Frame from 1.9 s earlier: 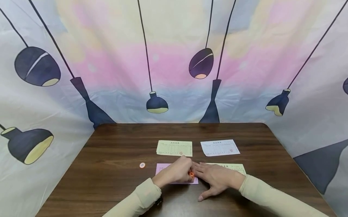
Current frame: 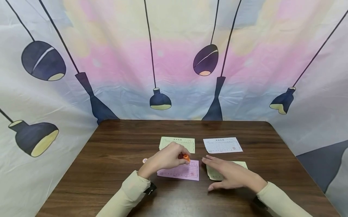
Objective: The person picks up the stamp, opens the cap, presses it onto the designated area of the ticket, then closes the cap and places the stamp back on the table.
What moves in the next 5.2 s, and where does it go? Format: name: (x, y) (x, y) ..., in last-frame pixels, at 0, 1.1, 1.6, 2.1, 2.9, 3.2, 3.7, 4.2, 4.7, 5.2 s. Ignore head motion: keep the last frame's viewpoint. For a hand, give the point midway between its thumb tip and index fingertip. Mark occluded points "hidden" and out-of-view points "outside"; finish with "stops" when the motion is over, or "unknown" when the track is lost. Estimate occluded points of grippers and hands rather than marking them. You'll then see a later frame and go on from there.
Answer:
orange stamp: (186, 159) (214, 156) (221, 159) (226, 161) (247, 170) (247, 171) stops
left hand: (185, 163) (214, 161) (221, 164) (226, 166) (242, 175) (243, 175) (243, 175) (245, 173) (241, 174) (242, 176)
right hand: (201, 175) (238, 170) (241, 175) (240, 176) (242, 179) stops

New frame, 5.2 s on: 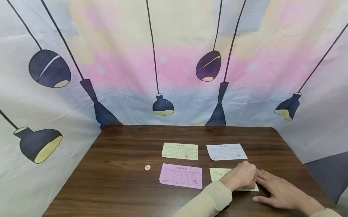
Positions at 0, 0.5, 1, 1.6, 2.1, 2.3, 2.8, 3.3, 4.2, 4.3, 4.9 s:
orange stamp: (254, 180) (254, 181) (254, 181) (253, 179) (246, 172) (244, 171) (230, 169) (201, 159) (161, 148) (157, 148) (142, 148)
left hand: (247, 184) (247, 183) (248, 183) (248, 184) (247, 178) (245, 177) (231, 175) (201, 164) (161, 150) (156, 150) (140, 148)
right hand: (247, 188) (247, 188) (247, 189) (248, 188) (246, 184) (245, 184) (244, 181) (226, 174) (191, 166) (186, 164) (163, 163)

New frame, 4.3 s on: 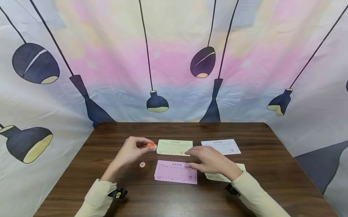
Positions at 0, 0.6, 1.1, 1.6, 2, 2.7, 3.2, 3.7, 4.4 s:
orange stamp: (152, 146) (137, 145) (133, 145) (131, 145) (131, 145) (131, 144) (131, 144) (131, 144) (148, 148)
small round stamp cap: (142, 165) (142, 165) (142, 165) (142, 165) (141, 164) hidden hidden hidden (159, 150)
left hand: (151, 148) (135, 146) (130, 145) (129, 145) (128, 144) (128, 144) (128, 144) (129, 144) (144, 149)
right hand: (181, 161) (158, 160) (142, 163) (132, 167) (131, 168) (134, 169) (133, 168) (136, 164) (155, 152)

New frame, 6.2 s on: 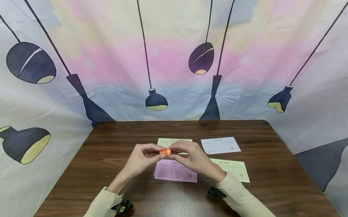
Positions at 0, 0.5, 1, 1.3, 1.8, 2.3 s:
orange stamp: (164, 153) (165, 152) (163, 154) (157, 151) (147, 153) (145, 157)
small round stamp cap: (169, 153) (169, 152) (168, 154) (162, 151) (149, 153) (147, 159)
left hand: (161, 154) (161, 154) (160, 154) (154, 152) (143, 153) (143, 157)
right hand: (164, 155) (164, 154) (163, 156) (167, 153) (181, 145) (194, 140)

